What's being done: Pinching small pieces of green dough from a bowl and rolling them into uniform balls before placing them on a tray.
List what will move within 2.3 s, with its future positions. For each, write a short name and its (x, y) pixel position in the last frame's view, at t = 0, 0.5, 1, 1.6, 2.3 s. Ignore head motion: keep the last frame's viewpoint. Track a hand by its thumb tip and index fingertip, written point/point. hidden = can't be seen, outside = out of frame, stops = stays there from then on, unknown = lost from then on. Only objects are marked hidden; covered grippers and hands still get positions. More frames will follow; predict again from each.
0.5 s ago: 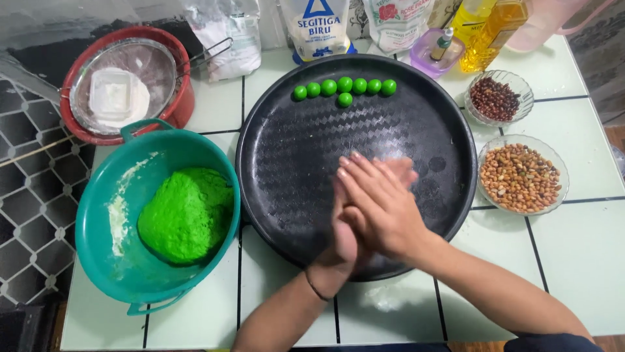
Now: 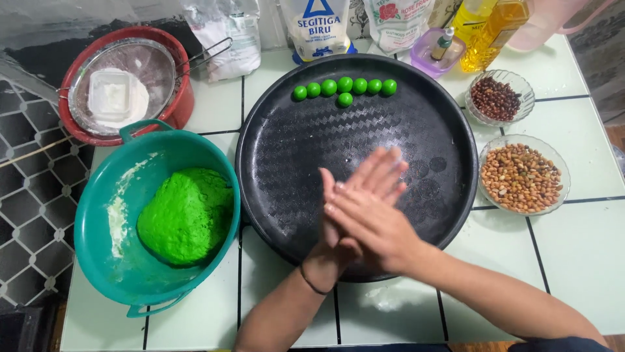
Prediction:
left hand: (321, 164)/(380, 145) (374, 186)/(362, 159) (337, 164)/(377, 150) (320, 163)/(372, 139) (321, 181)/(369, 157)
right hand: (337, 236)/(325, 203) (339, 241)/(326, 205) (344, 208)/(337, 167) (330, 239)/(318, 199) (347, 238)/(331, 192)

